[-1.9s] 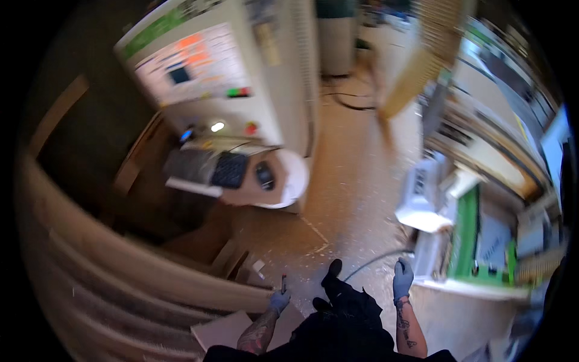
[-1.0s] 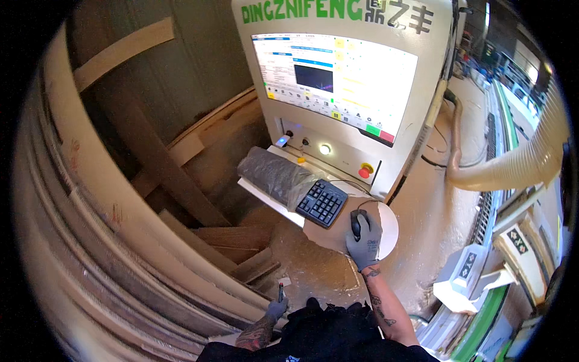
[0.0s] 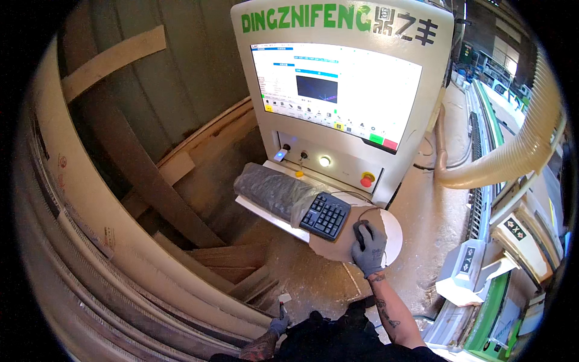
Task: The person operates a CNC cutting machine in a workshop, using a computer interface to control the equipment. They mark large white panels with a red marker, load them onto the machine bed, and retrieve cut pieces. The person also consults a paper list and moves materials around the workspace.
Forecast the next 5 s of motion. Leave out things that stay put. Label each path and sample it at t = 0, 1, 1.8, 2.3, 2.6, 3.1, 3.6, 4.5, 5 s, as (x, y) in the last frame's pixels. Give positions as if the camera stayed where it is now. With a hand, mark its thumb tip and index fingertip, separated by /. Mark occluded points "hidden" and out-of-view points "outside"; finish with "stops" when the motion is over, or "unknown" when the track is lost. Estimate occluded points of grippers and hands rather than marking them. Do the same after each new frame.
black computer mouse: (361, 233) (363, 231) (359, 230) (359, 229) (357, 227) (369, 214) stops
black marker with red end: (281, 312) (277, 311) (277, 308) (277, 307) (276, 305) (321, 280) (431, 341) (493, 342) (499, 330)
red marker cap: hidden hidden hidden hidden hidden hidden (417, 340) (463, 336) (480, 333)
left hand: (290, 317)/(287, 322) (286, 314)/(283, 323) (285, 311)/(281, 320) (287, 310)/(284, 317) (285, 310)/(280, 316) (327, 290)/(327, 293) (420, 346)/(412, 343) (489, 341)/(482, 348) (483, 335)/(476, 337)
right hand: (359, 243)/(361, 226) (362, 238)/(365, 223) (357, 236)/(360, 222) (356, 235)/(360, 221) (354, 234)/(359, 220) (368, 262)/(380, 250) (440, 341)/(436, 338) (492, 342)/(488, 339) (499, 328)/(498, 325)

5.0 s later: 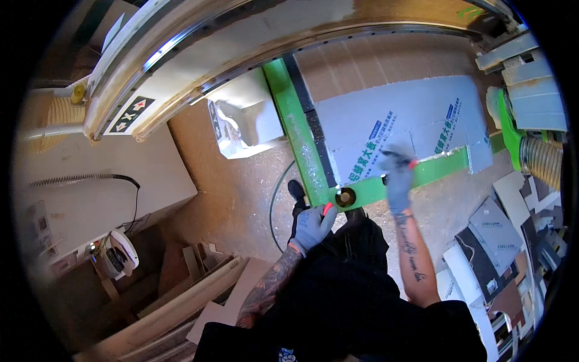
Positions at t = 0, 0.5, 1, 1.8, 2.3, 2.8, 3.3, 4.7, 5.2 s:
black marker with red end: (401, 159) (424, 142) (382, 167) (367, 171) (374, 171) (387, 164) (386, 166) (388, 167) (402, 161)
red marker cap: (327, 209) (355, 215) (357, 199) (355, 201) (354, 201) (354, 200) hidden (353, 200) (353, 200)
left hand: (335, 212)/(329, 217) (363, 218)/(360, 213) (364, 201)/(356, 197) stops
right hand: (392, 159)/(388, 150) (416, 136)/(416, 126) (372, 165)/(371, 160) (360, 170)/(359, 165) (368, 169)/(367, 164) (380, 164)/(378, 158) (379, 165)/(378, 161) (381, 166)/(379, 161) (397, 161)/(396, 155)

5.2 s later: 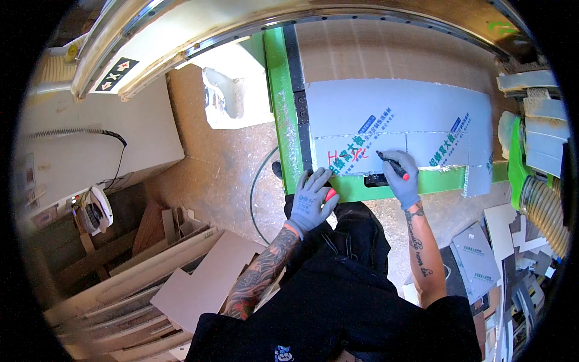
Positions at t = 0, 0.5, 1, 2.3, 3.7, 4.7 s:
black marker with red end: (394, 166) (392, 165) (397, 167) (399, 169) (409, 169) (419, 138)
right hand: (388, 164)/(388, 156) (385, 165)/(385, 158) (390, 164)/(390, 158) (393, 166)/(393, 160) (403, 164)/(404, 158) (416, 139)/(414, 126)

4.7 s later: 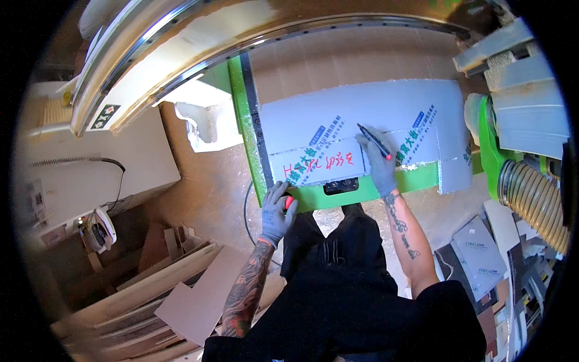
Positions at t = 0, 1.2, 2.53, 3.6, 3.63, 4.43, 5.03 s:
black marker with red end: (375, 142) (390, 164) (407, 160) (419, 160) (419, 160) (426, 157) (429, 161)
right hand: (370, 144)/(369, 131) (386, 164)/(384, 157) (402, 160)/(402, 153) (413, 157)/(414, 152) (414, 158)/(414, 153) (419, 156)/(418, 151) (422, 158)/(422, 153)

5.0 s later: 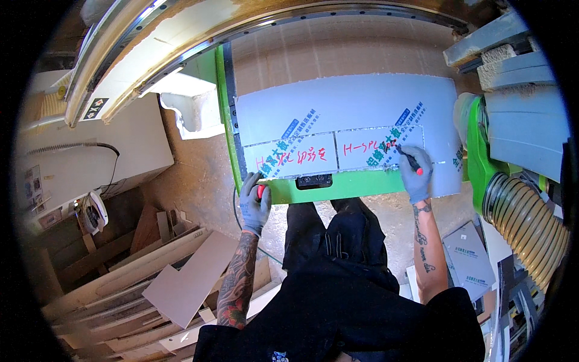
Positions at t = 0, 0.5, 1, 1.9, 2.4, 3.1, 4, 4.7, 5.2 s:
black marker with red end: (412, 161) (413, 160) (420, 157) (384, 177) (359, 186) (372, 186) (406, 169) (413, 166) (407, 153)
red marker cap: (261, 191) (261, 191) (261, 191) (304, 192) (329, 199) hidden (388, 170) hidden hidden
small white cut panel with red writing: (291, 156) (291, 156) (291, 156) (291, 156) (291, 156) (291, 156) (291, 156) (287, 164) (257, 141)
left hand: (267, 190)/(264, 183) (267, 190)/(264, 183) (267, 190)/(264, 183) (306, 196)/(302, 186) (331, 205)/(327, 194) (349, 203)/(351, 222) (266, 172)/(271, 167) (264, 168)/(271, 162) (238, 136)/(243, 133)
right hand: (404, 158)/(404, 152) (407, 158)/(407, 152) (414, 155)/(415, 147) (384, 171)/(380, 172) (355, 182)/(352, 187) (363, 181)/(356, 197) (416, 156)/(406, 158) (401, 159)/(401, 152) (390, 148)/(389, 141)

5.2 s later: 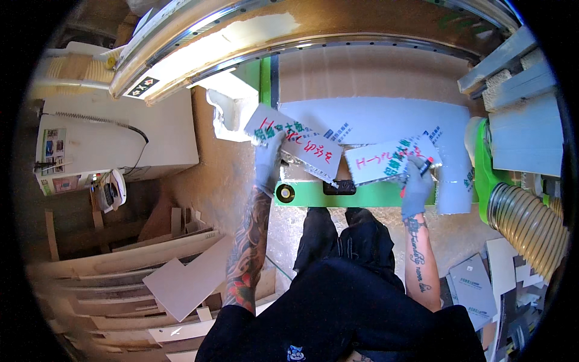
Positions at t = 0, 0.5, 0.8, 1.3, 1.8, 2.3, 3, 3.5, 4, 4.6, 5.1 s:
black marker with red end: (423, 168) (367, 134) (370, 140) (363, 129) (433, 181) (407, 315) (459, 299) (528, 180) (531, 171) (535, 180) (527, 185)
small white cut panel with red writing: (295, 143) (332, 133) (342, 138) (329, 133) (326, 116) (333, 119) (370, 203) (430, 220) (500, 223) (532, 190) (533, 160)
small white cut panel with red writing: (392, 160) (355, 144) (370, 126) (355, 128) (336, 121) (340, 126) (370, 210) (431, 225) (501, 225) (533, 190) (534, 161)
left hand: (281, 134)/(285, 133) (350, 125)/(331, 122) (350, 120)/(346, 123) (328, 132)/(327, 120) (322, 130)/(315, 104) (329, 132)/(324, 108) (364, 201)/(360, 188) (420, 221)/(423, 206) (489, 220)/(486, 211) (528, 189)/(522, 183) (532, 168)/(528, 153)
right hand: (409, 163)/(409, 157) (359, 133)/(358, 135) (361, 134)/(361, 133) (352, 131)/(351, 116) (423, 178)/(428, 167) (406, 315)/(408, 315) (460, 296)/(461, 295) (527, 180)/(526, 178) (530, 177)/(526, 173) (535, 183)/(531, 179) (528, 188)/(525, 179)

